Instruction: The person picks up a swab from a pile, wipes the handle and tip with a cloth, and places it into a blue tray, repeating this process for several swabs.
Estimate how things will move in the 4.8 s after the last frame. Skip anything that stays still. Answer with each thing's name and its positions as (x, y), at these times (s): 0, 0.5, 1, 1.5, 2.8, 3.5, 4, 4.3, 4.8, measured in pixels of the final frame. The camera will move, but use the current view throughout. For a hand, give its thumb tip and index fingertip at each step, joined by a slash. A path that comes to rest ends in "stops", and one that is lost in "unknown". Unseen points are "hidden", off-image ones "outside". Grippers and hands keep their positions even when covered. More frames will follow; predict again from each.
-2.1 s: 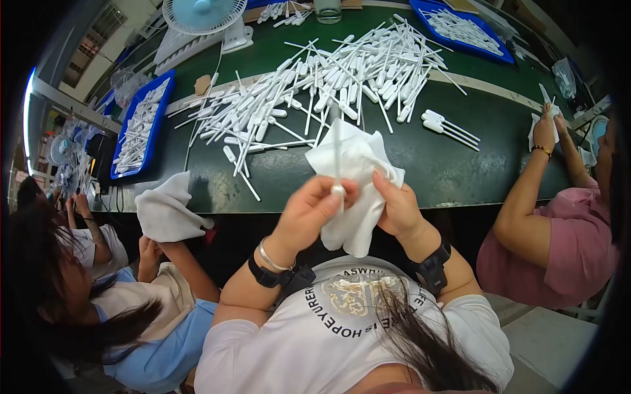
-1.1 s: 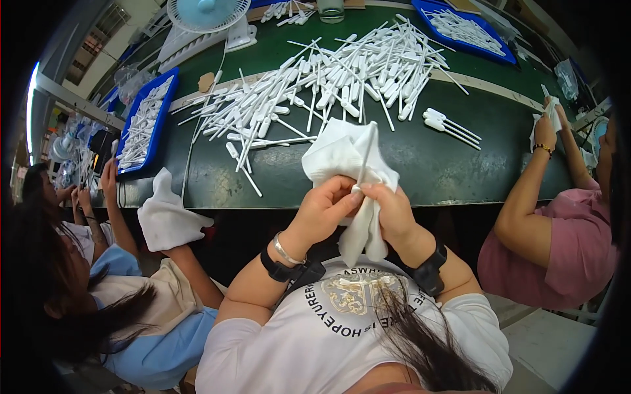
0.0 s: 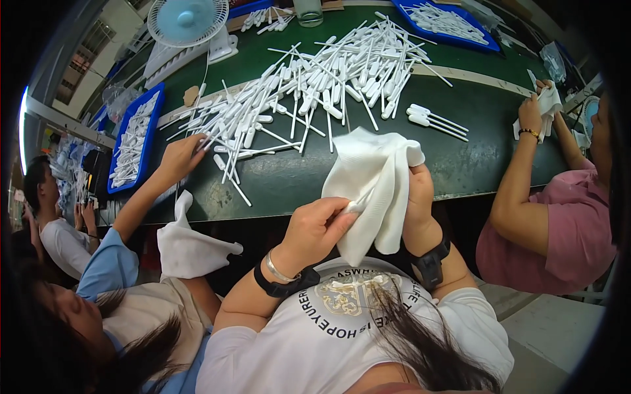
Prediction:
white cloth: (375, 187) (371, 180) (388, 184) (381, 171) (347, 242) (334, 218) (339, 221) (338, 214) (357, 176)
white swab: (363, 197) (351, 199) (365, 197) (352, 171) (325, 184) (295, 179) (293, 186) (288, 170) (243, 124)
left hand: (350, 215)/(349, 207) (345, 208)/(345, 201) (346, 214)/(347, 209) (334, 202)/(344, 202) (330, 182)/(335, 184) (292, 173)/(302, 179) (319, 190)/(327, 183) (297, 174)/(317, 174) (240, 126)/(258, 126)
right hand: (380, 174)/(372, 158) (368, 180)/(362, 166) (406, 161)/(397, 150) (404, 158)/(386, 152) (344, 200)/(330, 193) (343, 203)/(334, 198) (344, 189)/(331, 191) (343, 180)/(335, 188) (384, 138)/(367, 137)

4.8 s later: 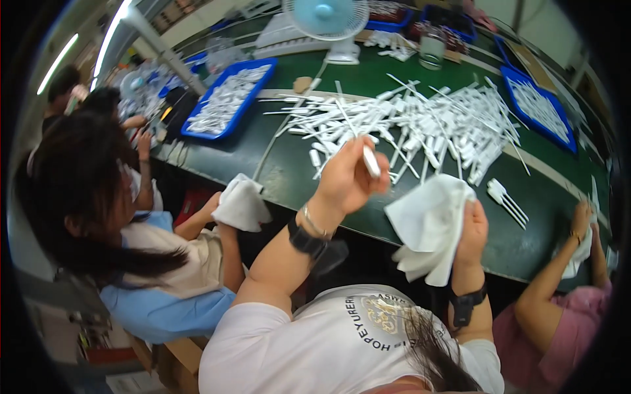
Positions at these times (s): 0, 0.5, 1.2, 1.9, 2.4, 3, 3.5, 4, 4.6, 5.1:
white swab: hidden hidden hidden hidden (424, 177) (404, 168) (416, 200) (411, 238) (418, 214) (412, 206)
left hand: (356, 140)/(371, 147) (262, 91)/(256, 89) (328, 66)/(332, 67) (391, 153)/(399, 153) (419, 175)/(424, 168) (388, 171)/(387, 163) (401, 224)/(402, 216) (410, 245)/(410, 240) (400, 243)/(401, 244) (399, 232)/(401, 233)
right hand: (465, 202)/(451, 195) (462, 208)/(450, 205) (457, 211)/(447, 206) (454, 212)/(443, 212) (451, 211)/(441, 211) (449, 212)/(440, 209) (470, 208)/(458, 198) (432, 233)/(426, 221) (459, 228)/(451, 212) (445, 232)/(435, 216)

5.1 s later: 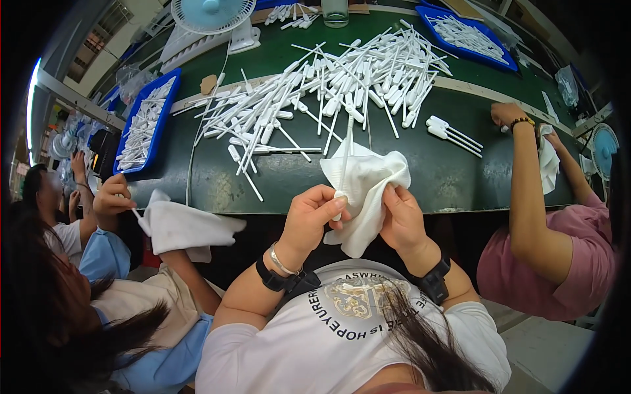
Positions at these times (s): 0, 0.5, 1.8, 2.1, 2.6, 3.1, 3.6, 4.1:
white cloth: (365, 190) (400, 182) (399, 182) (396, 181) (399, 182) (398, 181) (394, 188) hidden
white swab: (345, 167) (276, 20) hidden hidden hidden hidden hidden hidden
white swab: hidden hidden hidden hidden hidden (311, 13) (347, 163) (345, 171)
left hand: (339, 200)/(342, 200) (276, 29)/(276, 34) (260, 23)/(256, 21) (263, 18)/(260, 17) (285, 58)/(283, 59) (307, 31)/(312, 34) (342, 187)/(353, 193) (336, 194)/(348, 200)
right hand: (391, 184)/(374, 171) (427, 167)/(415, 157) (428, 189)/(410, 179) (424, 177)/(409, 170) (424, 164)/(410, 154) stops

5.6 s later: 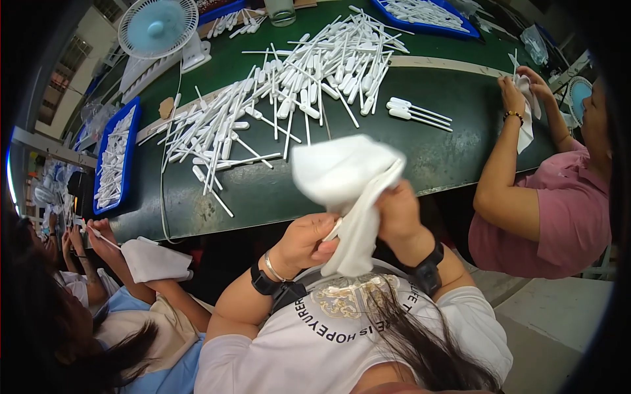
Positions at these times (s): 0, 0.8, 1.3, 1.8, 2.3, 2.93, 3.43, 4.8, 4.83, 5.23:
white cloth: (353, 192) (382, 196) (347, 185) (340, 221) (332, 194) (334, 208) (334, 213) (358, 177) (359, 179) (351, 176)
white swab: (336, 228) (347, 217) (371, 176) (311, 189) (308, 179) (303, 186) (292, 182) hidden hidden hidden
left hand: (330, 219)/(349, 223) (335, 213)/(351, 223) (341, 200)/(345, 202) (321, 190)/(329, 188) (318, 177)/(321, 184) (311, 184)/(317, 191) (298, 182)/(307, 185) (135, 105)/(137, 106) (137, 103)/(138, 104) (194, 87)/(197, 89)
right hand: (370, 188)/(358, 175) (405, 174)/(392, 161) (358, 206)/(343, 194) (345, 211)/(326, 207) (332, 199)/(320, 191) (334, 202)/(319, 199) (339, 198)/(326, 197) (382, 167)/(373, 152) (382, 167)/(374, 152) (372, 161)/(360, 148)

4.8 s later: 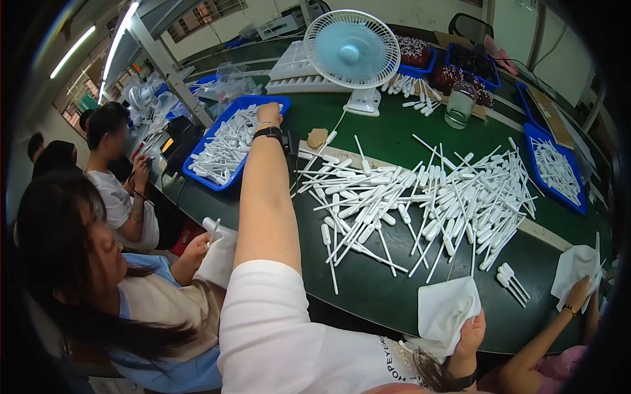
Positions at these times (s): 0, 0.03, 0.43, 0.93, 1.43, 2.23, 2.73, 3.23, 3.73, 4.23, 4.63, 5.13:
white cloth: (446, 313) (445, 315) (442, 310) (443, 320) (435, 311) (427, 320) (424, 322) (465, 320) stops
white swab: (377, 253) (377, 253) (377, 253) (370, 238) (449, 299) (443, 307) (437, 308) (460, 194) hidden hidden hidden hidden
left hand: (276, 105)/(277, 106) (279, 104)/(279, 106) (368, 157)/(369, 160) (350, 240)/(351, 237) (424, 327)/(426, 320) (415, 334)/(422, 328) (408, 336)/(417, 328) (436, 218)/(430, 225) (399, 94)/(400, 99) (402, 92)/(404, 94) (440, 137)/(436, 138) (392, 212)/(398, 211)
right hand: (467, 317)/(467, 299) (468, 317)/(467, 299) (464, 309)/(461, 292) (465, 317)/(463, 299) (451, 317)/(448, 302) (429, 330)/(422, 317) (422, 331)/(422, 315) (491, 305)/(491, 291) (470, 325)/(470, 311) (472, 333)/(469, 318) (477, 324)/(478, 304) (482, 315)/(483, 299)

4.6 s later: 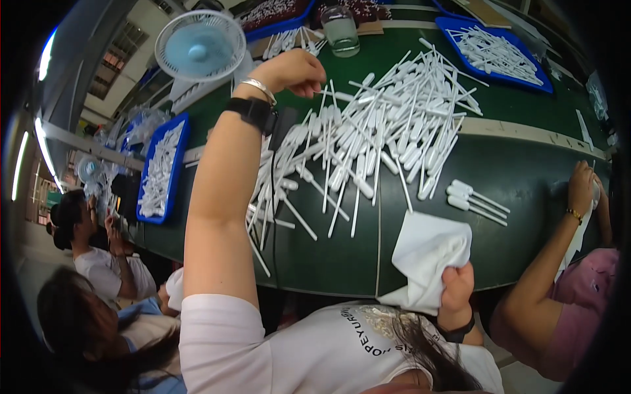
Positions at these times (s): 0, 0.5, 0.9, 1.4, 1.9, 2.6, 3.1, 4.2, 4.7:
white cloth: (430, 258) (426, 262) (424, 263) (418, 271) (396, 283) (404, 278) (388, 289) (387, 288) (435, 224)
white swab: (323, 193) (323, 193) (326, 213) (364, 237) (375, 259) (382, 294) (384, 259) (370, 299) (378, 286)
left hand: (322, 77)/(320, 80) (301, 175)/(307, 172) (299, 200)/(307, 194) (345, 272)/(349, 268) (353, 295)/(356, 290) (373, 308)/(374, 300) (366, 294)/(376, 293) (369, 295)/(381, 298) (367, 295)/(376, 293)
right hand: (443, 268)/(440, 242) (445, 257)/(441, 238) (447, 252)/(442, 234) (442, 264)/(436, 244) (402, 297)/(392, 277) (415, 276)/(411, 262) (420, 292)/(384, 276) (415, 302)/(415, 271) (445, 213)/(445, 189)

